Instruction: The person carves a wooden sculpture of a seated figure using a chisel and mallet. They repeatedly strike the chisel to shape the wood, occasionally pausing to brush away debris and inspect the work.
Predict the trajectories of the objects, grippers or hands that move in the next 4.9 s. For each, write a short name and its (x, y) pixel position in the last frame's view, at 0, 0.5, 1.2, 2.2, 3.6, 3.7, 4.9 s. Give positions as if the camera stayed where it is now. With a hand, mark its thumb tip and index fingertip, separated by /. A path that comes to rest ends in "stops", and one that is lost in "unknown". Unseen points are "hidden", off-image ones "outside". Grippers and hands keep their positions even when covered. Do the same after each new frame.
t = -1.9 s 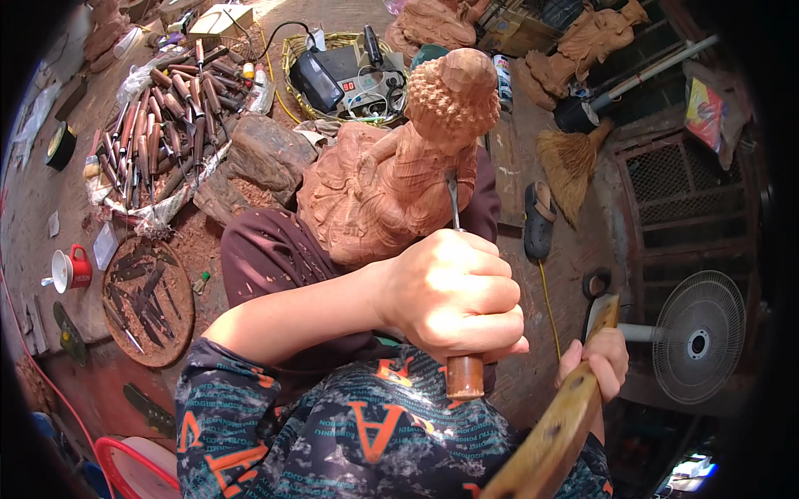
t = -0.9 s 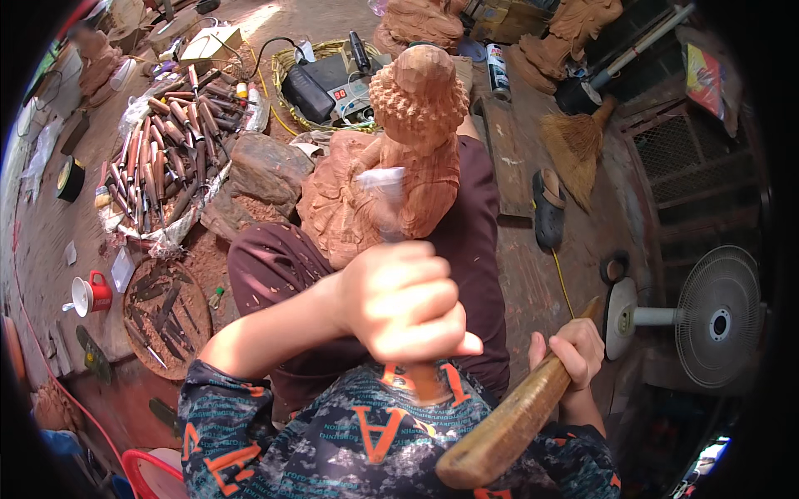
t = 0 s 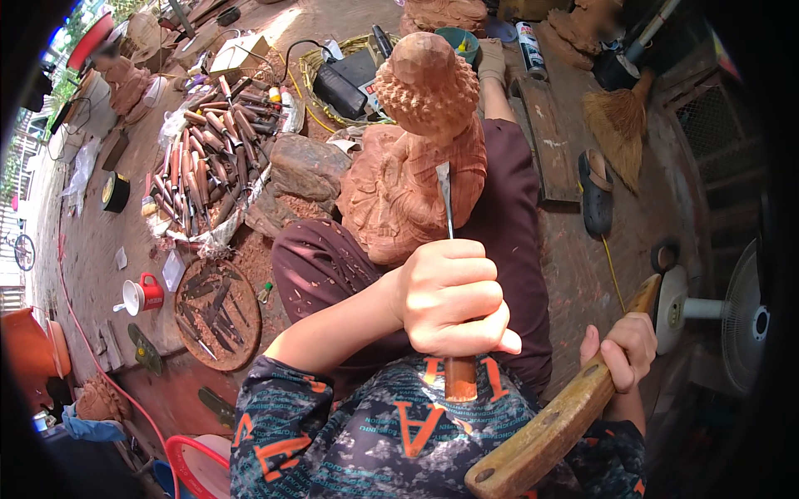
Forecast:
wood-handled flat chisel: (454, 284) (448, 300) (573, 164) (580, 184) (354, 391) (420, 408) (581, 169)
flat wooden mallet with holes: (568, 405) (561, 401) (702, 249) (695, 264) (568, 264) (554, 255) (506, 243)
left hand: (521, 343)/(490, 312) (523, 334)/(492, 317) (656, 206)/(660, 126) (656, 233)/(669, 171) (476, 419)/(463, 397) outside (611, 301)/(608, 165)
right hand: (591, 323)/(605, 345) (593, 320)/(602, 324) (688, 257)/(695, 205) (652, 259)/(680, 230) (554, 295)/(574, 255) (533, 303)/(549, 263) (512, 295)/(514, 258)

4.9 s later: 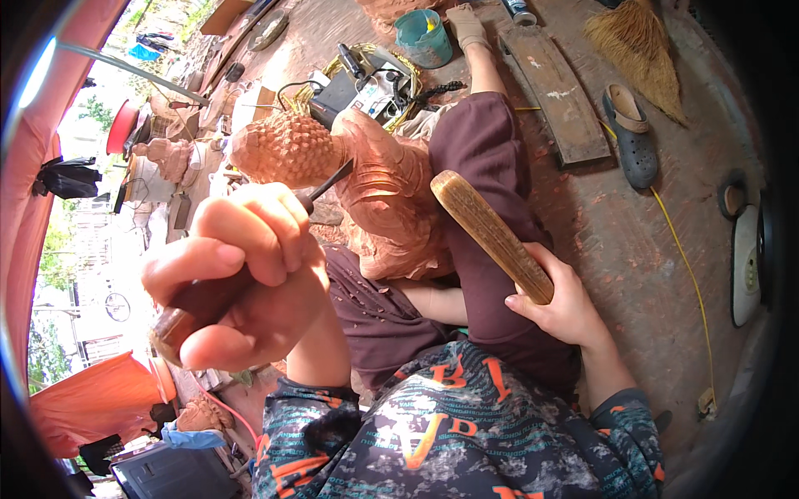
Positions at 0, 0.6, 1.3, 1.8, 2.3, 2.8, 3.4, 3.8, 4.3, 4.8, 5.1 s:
wood-handled flat chisel: (250, 256) (266, 252) (287, 109) (473, 166) (469, 163) (469, 162) (469, 155) (486, 191) (479, 174) stops
flat wooden mallet with holes: (497, 240) (487, 240) (494, 238) (588, 199) (602, 198) (606, 205) (609, 186) (597, 192) (599, 192) (630, 206) (616, 201)
left hand: (174, 380)/(228, 260) (191, 400)/(254, 250) (168, 138)/(313, 61) (560, 192)/(567, 148) (560, 187)/(561, 136) (551, 182)/(558, 134) (551, 161)/(549, 126) (558, 207)/(566, 159) (546, 192)/(550, 143) (547, 187)/(543, 138) (547, 192)/(541, 145)
right hand: (509, 299)/(513, 254) (506, 302)/(509, 252) (510, 307)/(510, 258) (562, 250)/(572, 225) (574, 239)/(596, 198) (569, 244)/(583, 220) (571, 233)/(584, 207) (564, 245)/(574, 228) (564, 245)/(578, 206) (587, 234)/(606, 191) (576, 240)/(596, 201)

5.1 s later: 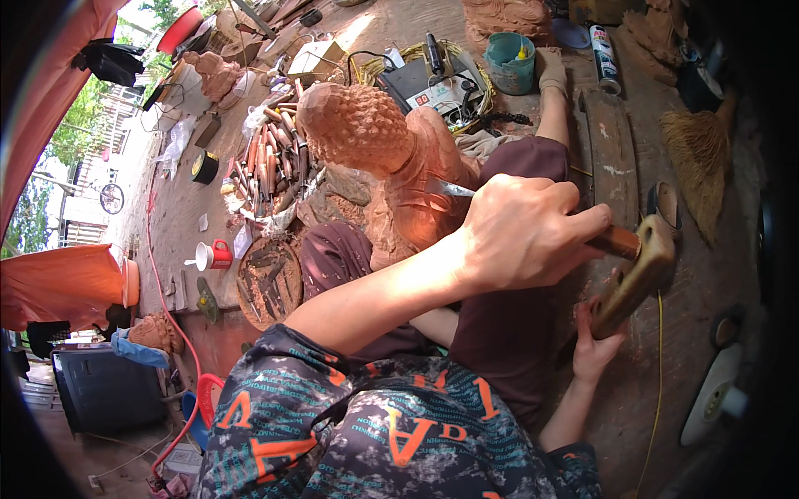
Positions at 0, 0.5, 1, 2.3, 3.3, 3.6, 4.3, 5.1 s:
wood-handled flat chisel: (537, 216) (532, 213) (539, 214) (536, 219) (540, 219) (539, 217) (518, 252) (546, 234)
flat wooden mallet with holes: (627, 287) (630, 286) (637, 298) (650, 308) (651, 320) (647, 317) (635, 330) (639, 323)
left hand: (583, 259)/(598, 219) (583, 260)/(596, 221) (589, 265)/(604, 221) (579, 282)/(601, 240) (578, 276)/(602, 232) (577, 274)/(602, 228) (564, 304)/(594, 262) (582, 295)/(605, 243)
right hand: (581, 305)/(610, 279) (587, 304)/(616, 280) (593, 307)/(626, 286) (597, 306)/(611, 299) (590, 308)/(615, 292) (592, 308)/(618, 295) (586, 318)/(603, 309) (591, 314)/(622, 298)

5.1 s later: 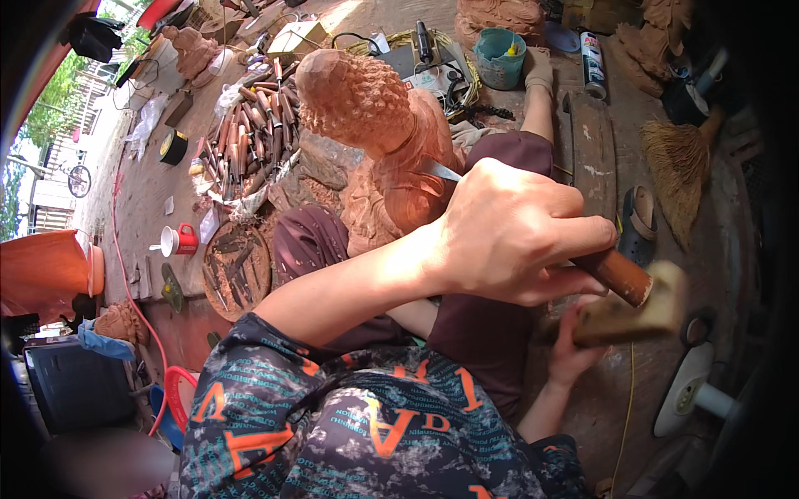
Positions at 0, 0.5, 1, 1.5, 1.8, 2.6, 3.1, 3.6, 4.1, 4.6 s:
wood-handled flat chisel: (539, 227) (531, 220) (530, 221) (525, 246) (529, 222) (526, 215) (520, 248) (526, 247) (521, 251) (512, 247)
flat wooden mallet with holes: (618, 317) (614, 313) (610, 311) (617, 297) (622, 307) (608, 305) (620, 304) (634, 347) (636, 357) (607, 333)
left hand: (573, 289)/(599, 239) (570, 283)/(590, 238) (565, 286)/(585, 242) (552, 311)/(573, 271) (561, 285)/(586, 242) (562, 278)/(587, 234) (554, 311)/(589, 267) (566, 314)/(583, 261) (559, 322)/(565, 271) (545, 306)/(554, 274)
right hand: (571, 307)/(601, 293) (569, 306)/(589, 296) (562, 309)/(583, 299) (557, 310)/(580, 291) (568, 303)/(585, 293) (560, 303)/(580, 291) (562, 305)/(581, 294) (579, 331)/(607, 307) (582, 333)/(620, 312) (561, 324)/(589, 308)

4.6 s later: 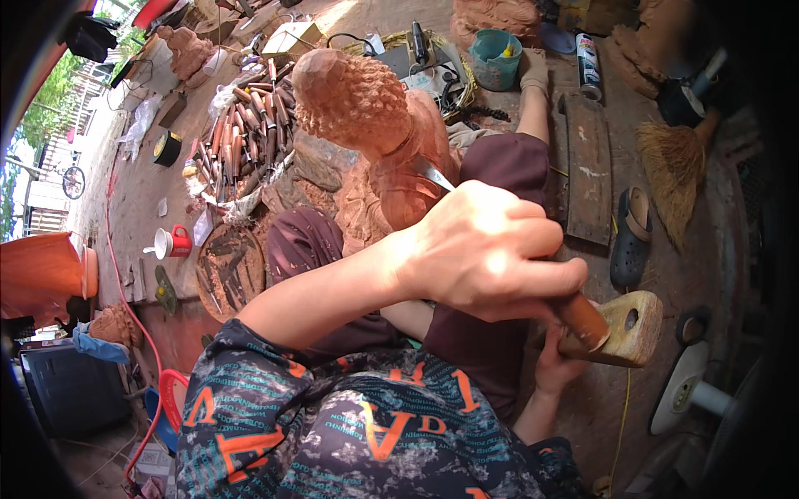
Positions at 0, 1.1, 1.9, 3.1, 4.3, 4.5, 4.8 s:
wood-handled flat chisel: (512, 249) (412, 157) (595, 119) (494, 249) (261, 149) (261, 145) (252, 152)
flat wooden mallet with holes: (604, 336) (468, 333) (471, 331) (554, 283) (495, 335) stops
left hand: (544, 309)/(554, 277) (86, 104)/(434, 42) (590, 15)/(534, 83) (541, 280)/(566, 235) (271, 160)/(264, 142) (269, 156)/(257, 138) (331, 169)/(319, 142)
right hand: (558, 326)/(587, 310) (488, 343)/(492, 317) (488, 343)/(494, 313) (524, 313)/(544, 291) (480, 337)/(521, 307) stops

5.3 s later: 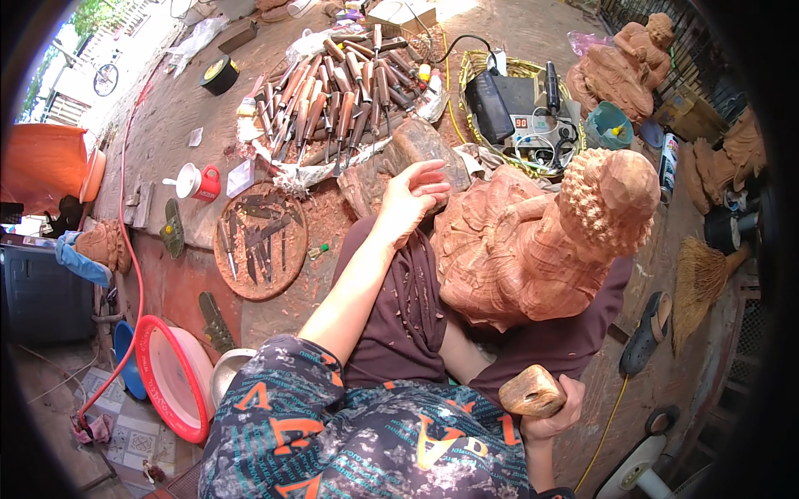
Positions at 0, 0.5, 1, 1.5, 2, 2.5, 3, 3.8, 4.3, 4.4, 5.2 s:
wood-handled flat chisel: (343, 124) (343, 124) (343, 124) (343, 124) (343, 124) (343, 124) (343, 124) (343, 124) (344, 108) (330, 109) (629, 404)
flat wooden mallet with holes: (534, 394) (537, 395) (537, 394) (537, 394) (538, 394) (538, 395) (538, 395) (544, 393) (536, 395) (530, 391) (618, 365)
left hand: (438, 198)/(441, 162) (444, 202)/(447, 169) (444, 202)/(447, 170) (444, 204)/(449, 173) (445, 204)/(449, 173) (447, 201)/(456, 178) (448, 199)/(455, 177) (402, 147)/(407, 144) (347, 122)/(340, 108) (330, 119)/(324, 108) (608, 427)/(645, 428)

